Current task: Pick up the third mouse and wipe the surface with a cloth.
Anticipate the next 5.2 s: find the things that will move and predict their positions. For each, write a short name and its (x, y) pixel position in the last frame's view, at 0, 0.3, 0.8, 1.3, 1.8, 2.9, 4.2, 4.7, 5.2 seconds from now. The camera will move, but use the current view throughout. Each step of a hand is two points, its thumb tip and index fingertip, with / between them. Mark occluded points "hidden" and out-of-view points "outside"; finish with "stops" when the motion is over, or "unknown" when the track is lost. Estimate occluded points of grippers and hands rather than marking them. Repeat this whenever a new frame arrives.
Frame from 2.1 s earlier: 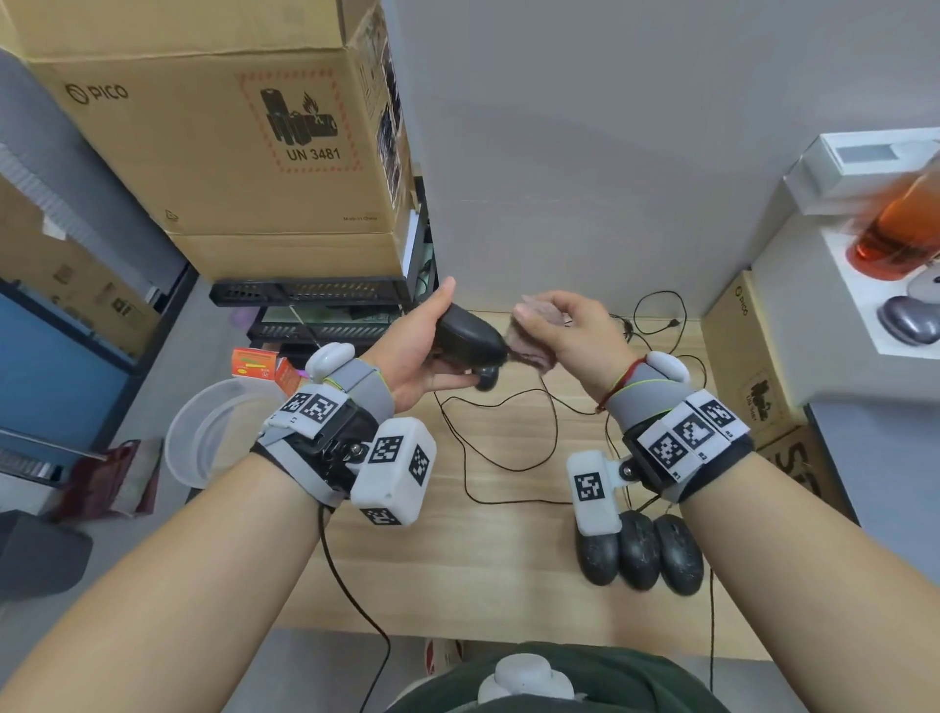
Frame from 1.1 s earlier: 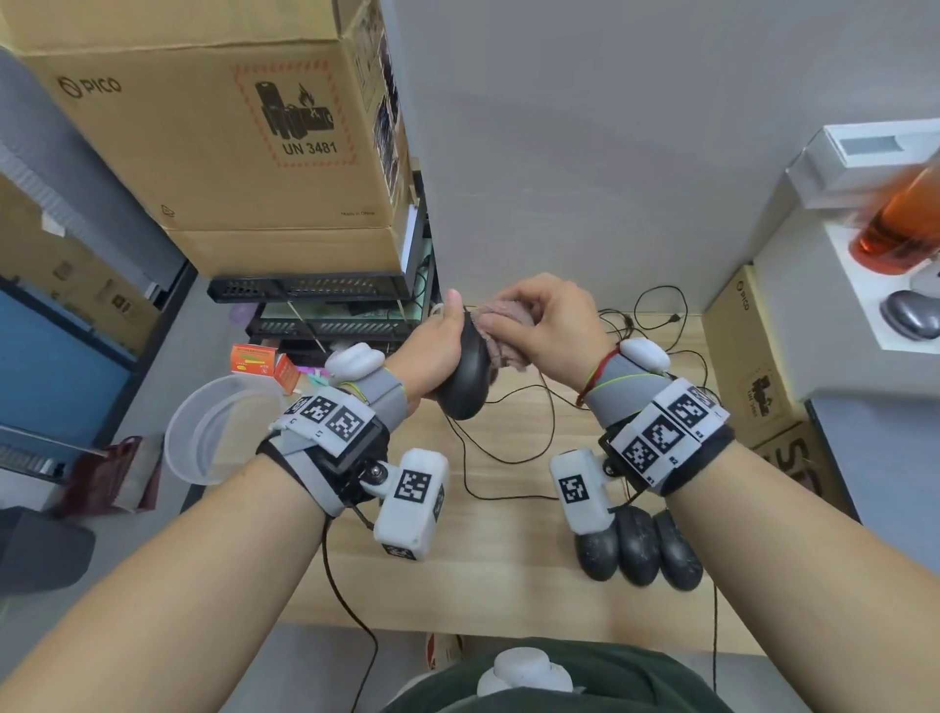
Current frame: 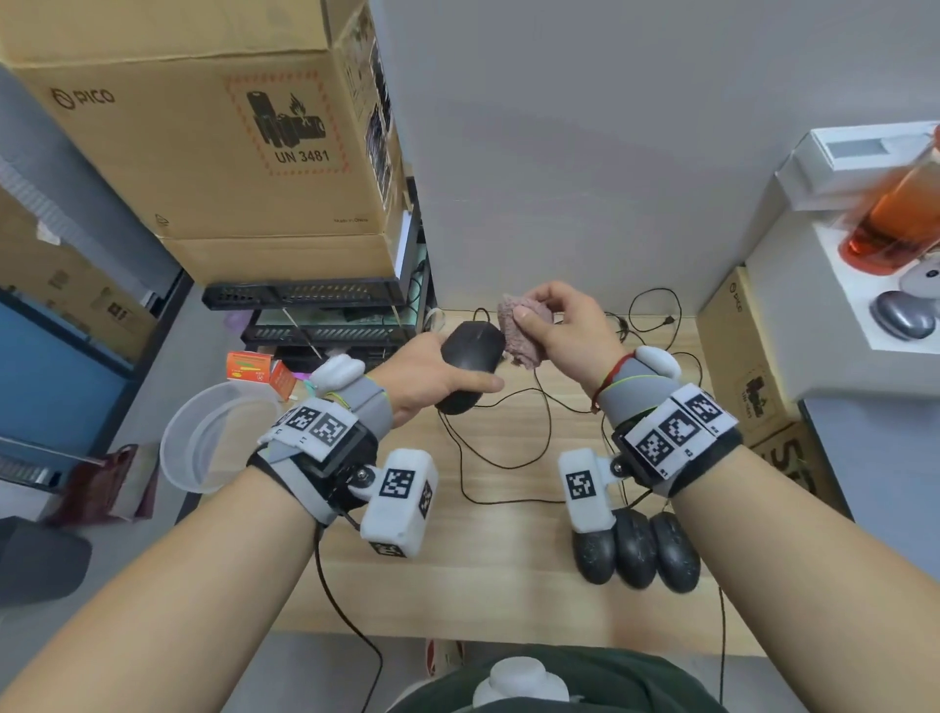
black wired mouse: (468, 359) (472, 361) (471, 355) (479, 346) (466, 362) (466, 350) (451, 368) (456, 365) (450, 348)
small mauve cloth: (521, 328) (496, 330) (502, 330) (528, 323) (495, 326) (490, 357) (483, 369) (487, 358) (503, 360)
left hand: (509, 388)/(486, 368) (497, 403)/(487, 356) (494, 395)/(485, 350) (498, 395)/(492, 337) (425, 264)/(516, 343) (427, 280)/(498, 318) (449, 311)/(471, 327) (450, 315)/(470, 326) (437, 302)/(450, 304)
right hand: (513, 310)/(522, 307) (481, 340)/(481, 331) (490, 337)/(492, 329) (521, 319)/(521, 313) (485, 340)/(477, 319) (476, 372)/(462, 353) (470, 386)/(457, 366) (468, 369)/(458, 354) (498, 375)/(492, 367)

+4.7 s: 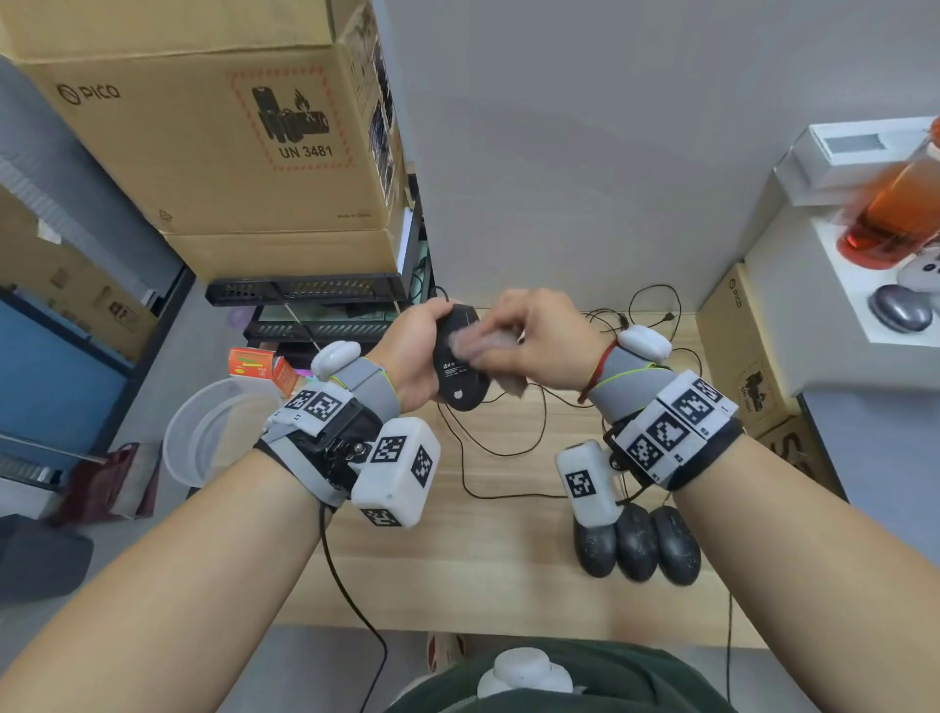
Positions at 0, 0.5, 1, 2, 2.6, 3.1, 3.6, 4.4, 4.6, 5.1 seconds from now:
black wired mouse: (458, 357) (452, 341) (461, 343) (455, 367) (448, 397) (438, 398) (394, 379) (446, 393) (438, 390) (365, 364)
small mauve cloth: (489, 350) (504, 352) (488, 344) (496, 354) (487, 333) (497, 342) (581, 340) (497, 350) (505, 349) (622, 375)
left hand: (452, 308)/(472, 319) (439, 295)/(452, 297) (444, 300)/(459, 301) (493, 279)/(507, 325) (486, 359)/(487, 353) (493, 357)/(490, 372) (444, 331)/(444, 351) (470, 305)/(451, 347) (453, 308)/(458, 357) (367, 287)/(405, 327)
right hand: (471, 361)/(461, 345) (500, 367)/(494, 358) (476, 352)/(465, 349) (477, 347)/(479, 326) (491, 345)/(475, 302) (499, 353)/(502, 339) (588, 348)/(580, 337) (492, 356)/(492, 345) (506, 358)/(505, 347) (618, 385)/(616, 387)

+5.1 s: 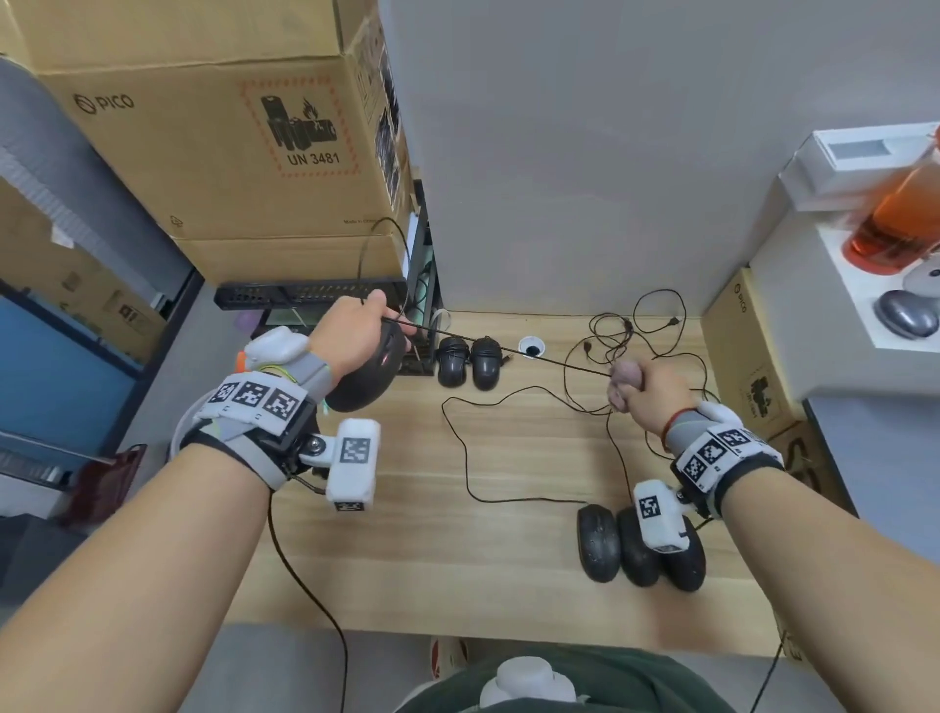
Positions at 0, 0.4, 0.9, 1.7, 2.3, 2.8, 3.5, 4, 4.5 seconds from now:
black wired mouse: (370, 368) (447, 387) (448, 377) (442, 389) (448, 382) (402, 366) (451, 389) (417, 372) (421, 385)
small mauve cloth: (626, 379) (517, 315) (504, 339) (535, 306) (498, 342) (606, 361) (495, 329) (532, 354) (534, 380)
left hand: (373, 292)/(410, 331) (468, 296)/(466, 352) (457, 298)/(459, 334) (470, 314)/(466, 357) (455, 298)/(449, 341) (408, 292)/(426, 328) (473, 286)/(486, 335) (427, 301)/(445, 323) (432, 316)/(452, 335)
right hand: (621, 389)/(619, 392) (510, 327)/(512, 314) (502, 344)/(502, 331) (526, 315)/(532, 311) (498, 346)/(499, 334) (604, 367)/(596, 375) (487, 334)/(494, 324) (531, 361)/(538, 359) (537, 394)/(533, 382)

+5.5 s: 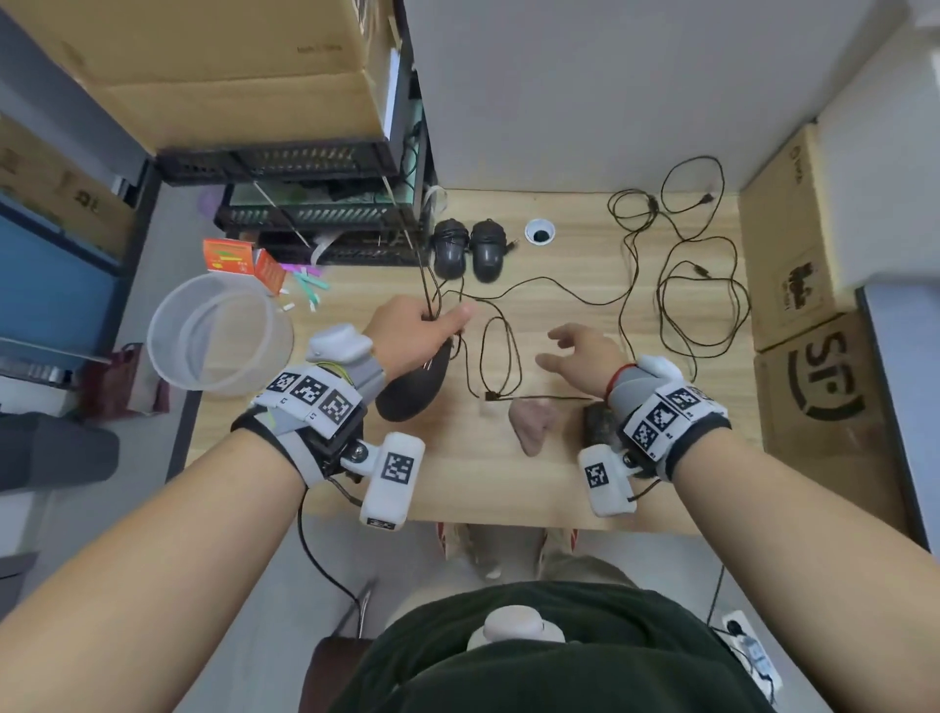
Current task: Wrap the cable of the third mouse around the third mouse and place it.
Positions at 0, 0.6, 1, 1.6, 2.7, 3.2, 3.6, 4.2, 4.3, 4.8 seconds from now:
black wired mouse: (416, 382) (422, 261) (441, 189) (455, 149) (462, 144) (450, 150) (435, 159) (511, 226) (507, 190) (458, 164)
left hand: (474, 300)/(457, 343) (509, 200)/(472, 166) (439, 20)/(423, 94) (490, 130)/(505, 174) (464, 72)/(502, 131) (473, 134)/(474, 139) (456, 177)/(443, 148) (506, 256)/(515, 203) (500, 224)/(506, 160) (467, 194)/(454, 137)
right hand: (537, 357)/(549, 336) (493, 170)/(466, 139) (439, 202)/(448, 196) (448, 184)/(448, 197) (465, 161)/(504, 246) (482, 185)/(507, 219) (528, 177)/(544, 194) (511, 117)/(522, 141) (536, 138)/(538, 166) (478, 208)/(491, 244)

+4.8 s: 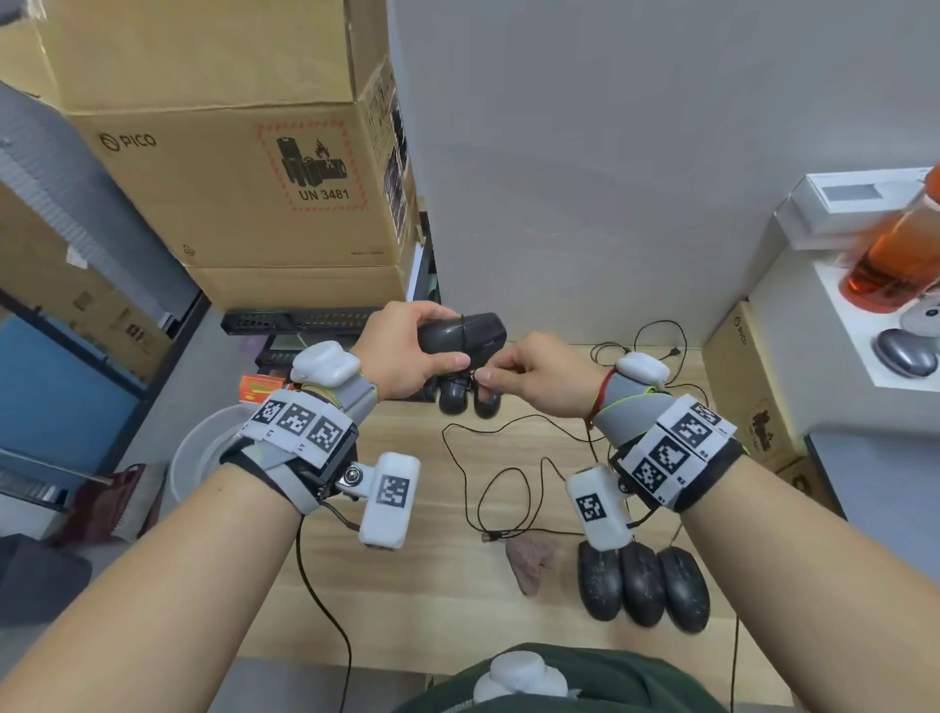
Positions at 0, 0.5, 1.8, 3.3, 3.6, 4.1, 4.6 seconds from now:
black wired mouse: (463, 340) (496, 361) (472, 302) (505, 365) (483, 304) (471, 368) (481, 305)
left hand: (469, 361)/(460, 321) (490, 384)/(499, 340) (481, 330)/(469, 287) (496, 392)/(506, 342) (484, 334)/(473, 285) (469, 395)/(466, 350) (485, 330)/(470, 290)
right hand: (477, 373)/(487, 399) (510, 321)/(522, 341) (489, 360)/(488, 383) (513, 301)/(515, 324) (505, 350)/(503, 371) (486, 332)/(497, 354) (500, 352)/(495, 374)

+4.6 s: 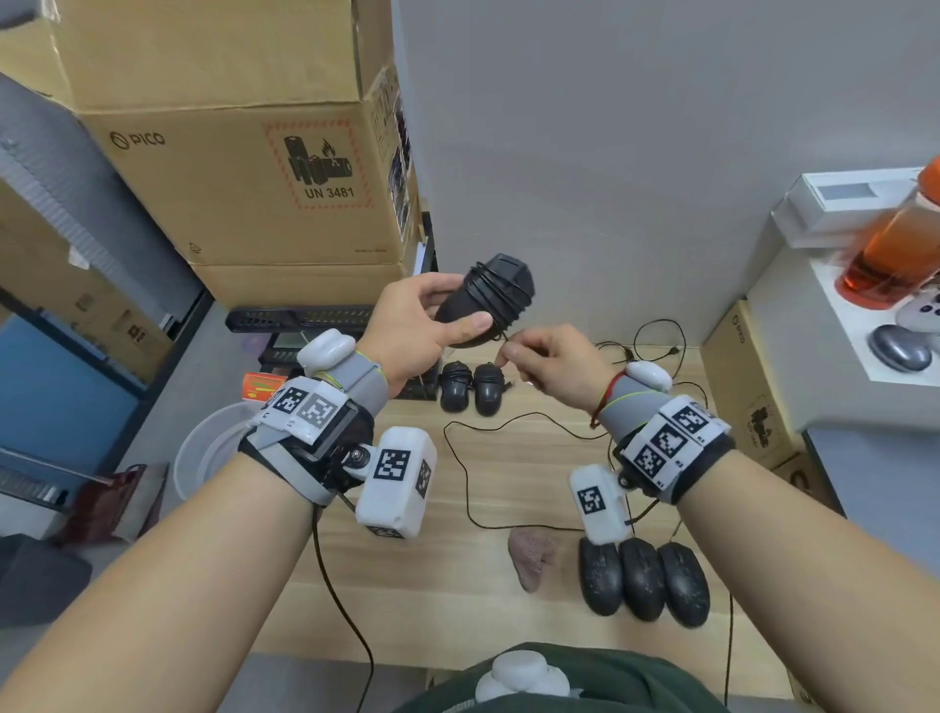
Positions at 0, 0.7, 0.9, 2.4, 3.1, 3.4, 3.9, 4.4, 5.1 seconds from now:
black wired mouse: (486, 300) (463, 315) (467, 325) (467, 313) (473, 320) (471, 319) (478, 326) (481, 331) (507, 365)
left hand: (489, 325)/(475, 285) (467, 316)/(444, 289) (469, 322)/(449, 302) (467, 293)/(443, 282) (472, 300)/(454, 288) (470, 301)/(452, 285) (479, 309)/(469, 296) (481, 312)/(488, 304) (550, 373)/(522, 349)
right hand: (504, 346)/(499, 368) (496, 342)/(498, 354) (497, 333)/(499, 343) (487, 342)/(479, 361) (491, 351)/(512, 378) (501, 337)/(523, 369) (495, 331)/(520, 316) (528, 313)/(526, 326) (511, 308)/(517, 321)

